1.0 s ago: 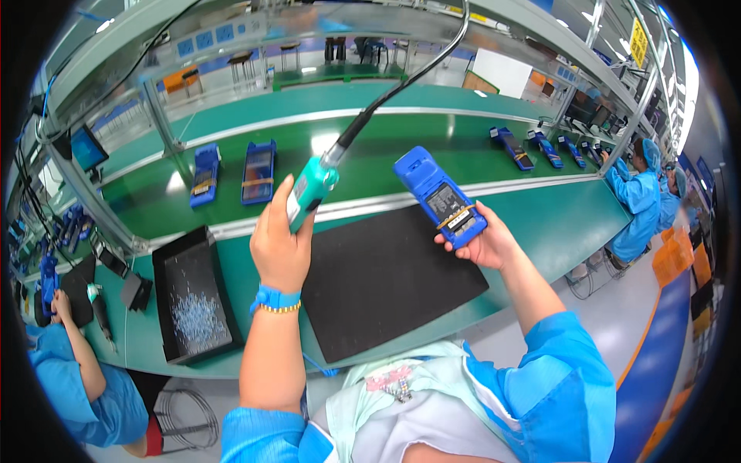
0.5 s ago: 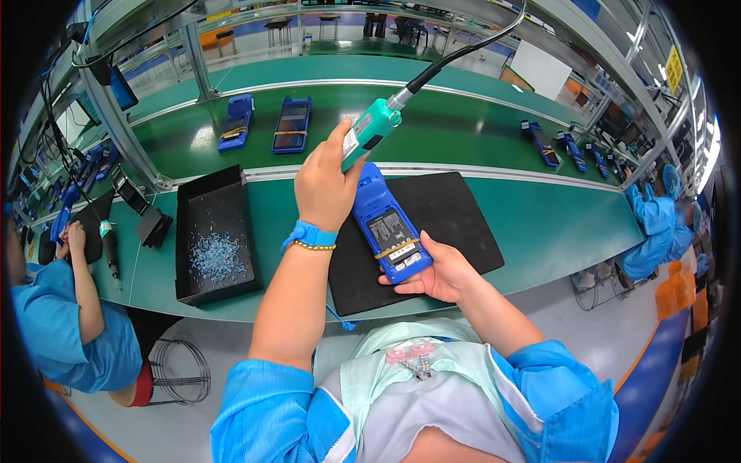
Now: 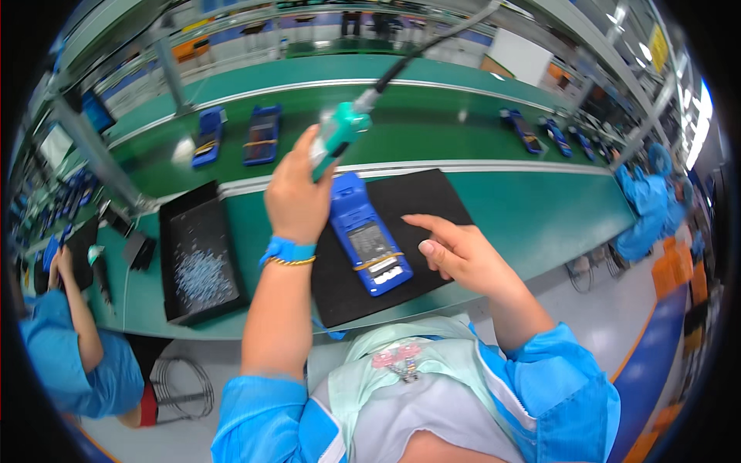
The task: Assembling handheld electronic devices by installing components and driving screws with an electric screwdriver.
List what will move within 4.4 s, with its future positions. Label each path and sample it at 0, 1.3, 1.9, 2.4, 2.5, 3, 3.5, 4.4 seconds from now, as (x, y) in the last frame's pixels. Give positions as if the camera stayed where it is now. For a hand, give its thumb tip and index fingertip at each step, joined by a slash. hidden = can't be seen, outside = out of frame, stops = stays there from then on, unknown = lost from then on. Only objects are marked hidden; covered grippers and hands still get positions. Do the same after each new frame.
teal electric screwdriver: (336, 139) (319, 137) (306, 141) (309, 138) (316, 138) (326, 140) (313, 146) (321, 142)
left hand: (335, 161)/(313, 128) (331, 151)/(309, 125) (315, 157)/(297, 131) (317, 157)/(298, 132) (325, 155)/(302, 129) (331, 156)/(311, 127) (322, 162)/(302, 134) (331, 159)/(308, 132)
right hand: (419, 248)/(410, 226) (612, 411)/(587, 413) outside outside (424, 453)/outside (580, 206)/(572, 189) (564, 217)/(571, 209) (531, 230)/(533, 224)

